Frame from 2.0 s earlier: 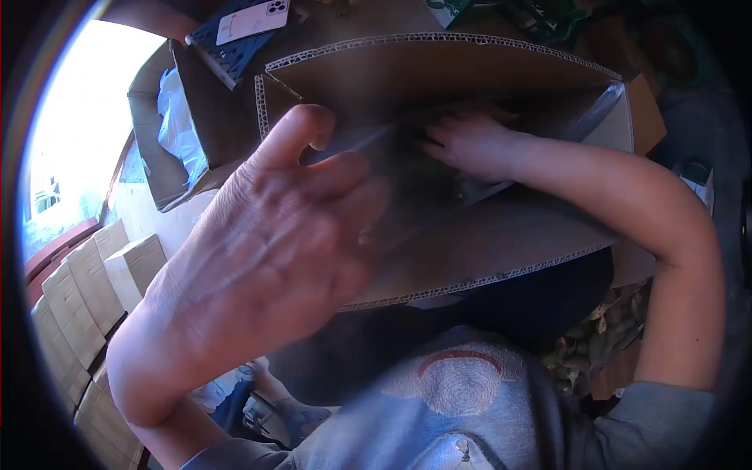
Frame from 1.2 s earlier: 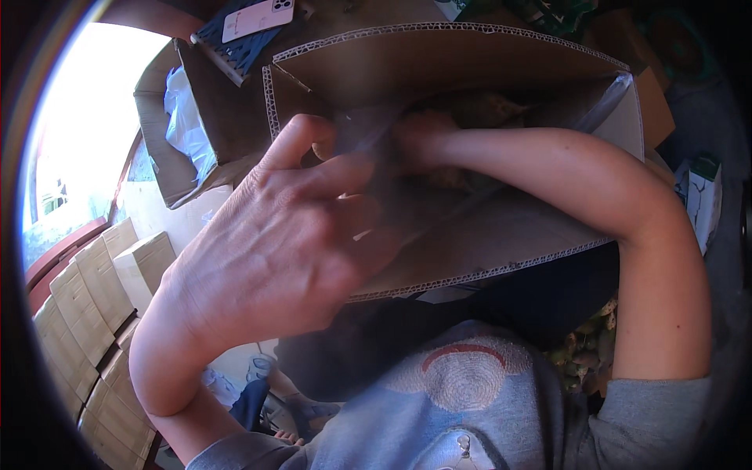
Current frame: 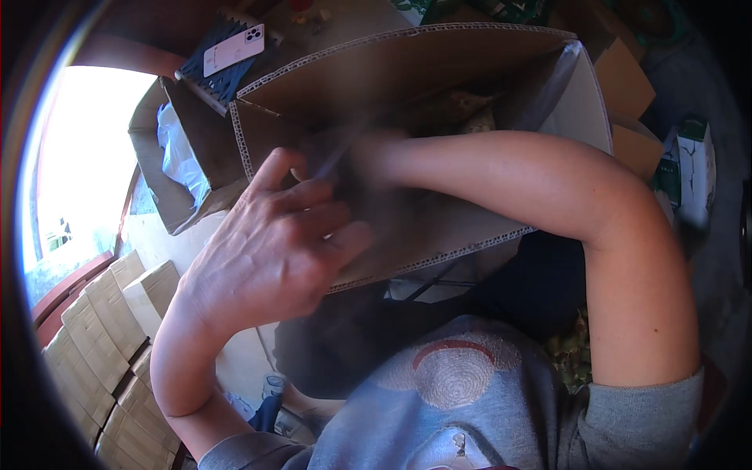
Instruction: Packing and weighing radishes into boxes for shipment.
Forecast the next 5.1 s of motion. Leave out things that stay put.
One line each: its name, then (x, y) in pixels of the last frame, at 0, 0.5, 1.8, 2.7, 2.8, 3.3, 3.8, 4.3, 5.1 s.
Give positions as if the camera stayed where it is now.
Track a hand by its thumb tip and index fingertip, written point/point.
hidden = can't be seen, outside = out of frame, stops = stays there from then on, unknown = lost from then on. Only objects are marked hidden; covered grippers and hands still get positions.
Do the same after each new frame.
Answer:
clear plastic liner bag: (335, 159) hidden hidden (351, 171) stops
green radish: hidden hidden hidden (569, 284) (554, 274) (521, 265) (525, 274) stops
left hand: (319, 254)/(352, 243) (263, 253)/(277, 227) (596, 314)/(610, 292) (625, 327)/(615, 304) (614, 313)/(601, 293) (586, 291)/(564, 289) (611, 292)/(610, 272) (597, 298)/(594, 279) (634, 307)/(614, 302)
right hand: (368, 178)/(359, 146) (578, 53)/(573, 57) (575, 336)/(586, 324) (622, 353)/(608, 333) (608, 347)/(588, 332) (565, 297)/(568, 289) (608, 278)/(614, 276) (622, 335)/(620, 332) (600, 342)/(630, 320)

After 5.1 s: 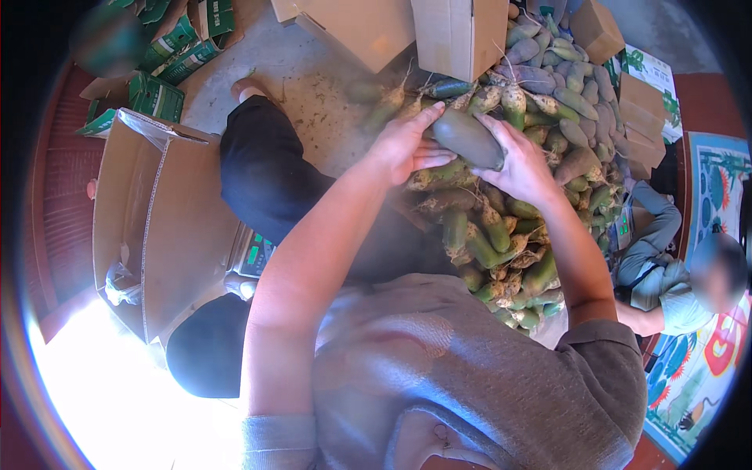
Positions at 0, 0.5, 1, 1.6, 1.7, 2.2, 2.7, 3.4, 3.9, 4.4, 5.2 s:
clear plastic liner bag: (121, 284) (121, 284) (121, 284) (121, 284) (121, 284) (121, 284) (121, 284) (121, 282) (129, 286) (123, 291) (130, 303)
long dusty green radish: (468, 137) (466, 165) (494, 161) outside outside (72, 179) (70, 159) (152, 220) (192, 207) (183, 217) hidden
left hand: (439, 99)/(439, 122) (443, 120)/(434, 153) (330, 46)/(315, 60) (81, 288)/(73, 271) (90, 294)/(77, 273) (77, 248)/(43, 216) (161, 324)/(139, 293) (130, 306)/(132, 300) (139, 313)/(138, 304) (137, 316)/(137, 306) (110, 316)/(104, 298)
right hand: (478, 175)/(486, 113) (471, 196)/(472, 148) (495, 160)/(492, 152) outside unknown

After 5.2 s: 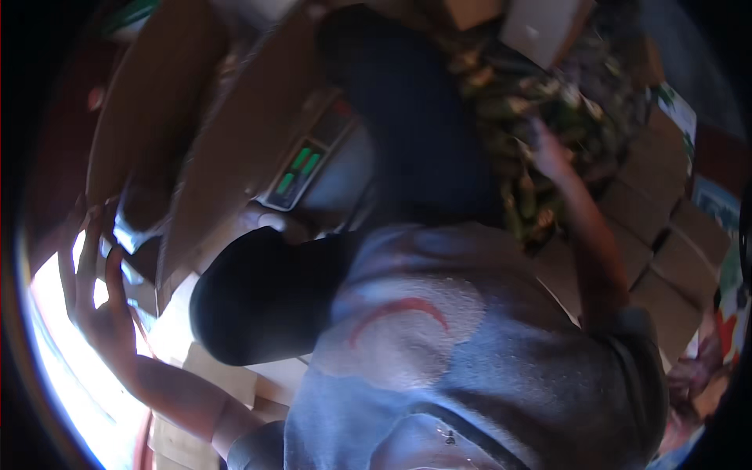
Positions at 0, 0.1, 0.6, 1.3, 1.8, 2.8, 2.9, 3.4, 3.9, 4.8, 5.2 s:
glossy green radish: hidden hidden hidden hidden hidden hidden hidden hidden (509, 159) (521, 146) (515, 137)
left hand: (112, 223)/(110, 193) (112, 211)/(116, 175) (159, 174)/(161, 112) (230, 127)/(254, 65) (264, 106)/(293, 56) (270, 100)/(290, 67) (263, 108)/(287, 75) (293, 115)/(314, 84) (291, 108)/(311, 81) (343, 79)/(363, 58) (438, 71)/(456, 52)
right hand: (547, 138)/(542, 119) (532, 182)/(527, 170) (508, 198)/(512, 190) (544, 211)/(563, 223) (545, 213)/(564, 216) (519, 152)/(517, 137) (524, 154)/(525, 139) (517, 162)/(509, 144) (515, 173)/(501, 155) (527, 155)/(527, 125) (524, 125)/(542, 119)

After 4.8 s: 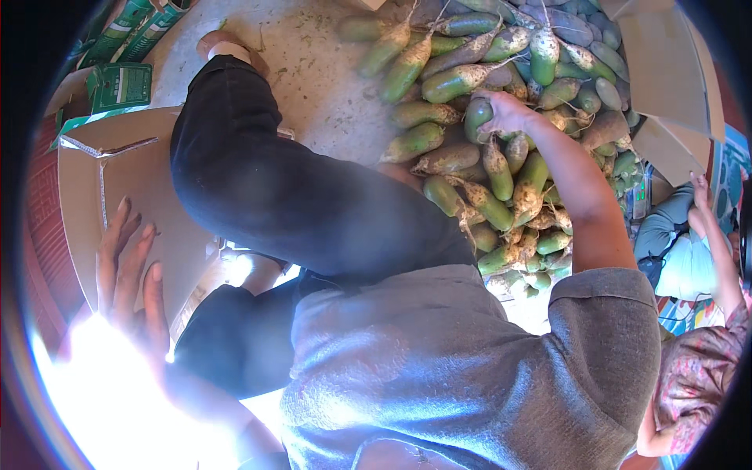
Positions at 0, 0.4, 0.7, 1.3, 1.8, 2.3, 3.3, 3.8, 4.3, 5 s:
glossy green radish: (478, 119) (468, 110) (460, 102) (528, 63) (470, 68) (477, 81) (76, 234) (149, 205) (141, 210) hidden
left hand: (137, 259)/(142, 225) (161, 231)/(164, 193) (163, 233)/(162, 195) (440, 33)/outside (396, 1)/(412, 17) (400, 18)/(382, 31) (100, 303)/(82, 291) (99, 299)/(90, 287) (98, 292)/(92, 279) (80, 282)/(58, 274)
right hand: (484, 130)/(477, 93) (469, 95)/(496, 78) (443, 120)/(473, 99) (551, 42)/(507, 42) (491, 57)/(471, 46) (499, 76)/(484, 69) (70, 242)/(53, 233) (132, 206)/(124, 228) unknown

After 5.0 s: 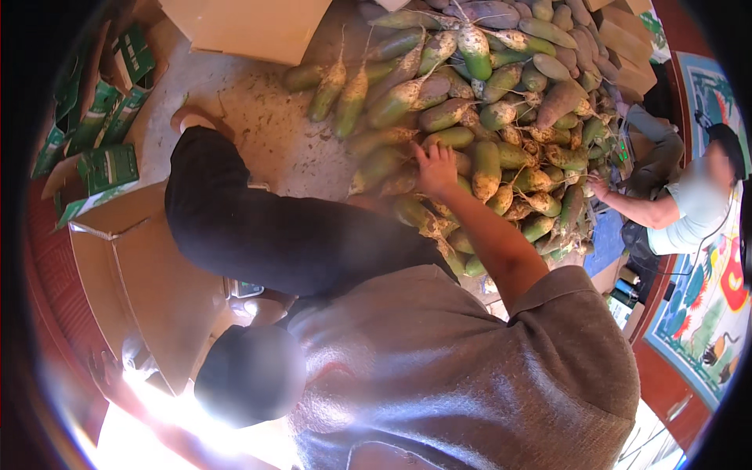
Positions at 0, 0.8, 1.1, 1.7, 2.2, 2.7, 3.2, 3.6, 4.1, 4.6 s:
plump green radish: hidden hidden hidden hidden (464, 76) (471, 104) (452, 115) (405, 121) (397, 102) (393, 90)
left hand: (109, 349)/(87, 345) (96, 349)/(85, 337) (112, 371)/(103, 359) (119, 365)/(119, 361) (121, 363)/(127, 373) (106, 351)/(92, 340) (303, 106)/(303, 83) (342, 89)/(346, 94) (332, 112)/(333, 111) (329, 88)/(329, 90)
right hand: (418, 170)/(420, 144) (460, 108)/(459, 87) (455, 91)/(460, 73) (450, 98)/(459, 68) (451, 97)/(458, 76) (468, 112)/(475, 111) (471, 116)/(442, 113) (440, 166)/(408, 96) (415, 138)/(408, 71) (431, 109)/(411, 51)

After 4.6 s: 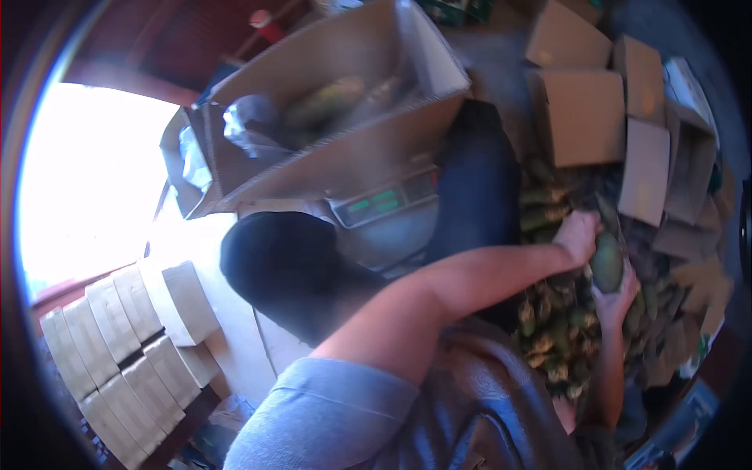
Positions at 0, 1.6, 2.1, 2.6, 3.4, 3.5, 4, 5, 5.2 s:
clear plastic liner bag: (253, 126) (257, 144) (255, 133) stops
plump green radish: (606, 261) (331, 136) hidden hidden hidden hidden hidden hidden hidden
muddy grey-green radish: hidden hidden hidden hidden hidden hidden (567, 337) (621, 292) (632, 291)
left hand: (597, 228)/(595, 228) (240, 144)/(243, 130) (203, 138)/(204, 117) (304, 196)/(331, 196) (371, 226)/(381, 226) (373, 227)/(383, 225) (374, 238)/(381, 231) (589, 234)/(595, 223) (598, 250)/(602, 240)
right hand: (598, 283)/(626, 255) (341, 129)/(326, 125) (593, 79)/(592, 50) (645, 276)/(652, 264) (556, 334)/(560, 339) (557, 337)/(560, 341) (554, 345)/(571, 326) (632, 312)/(615, 279) (646, 310)/(626, 273)

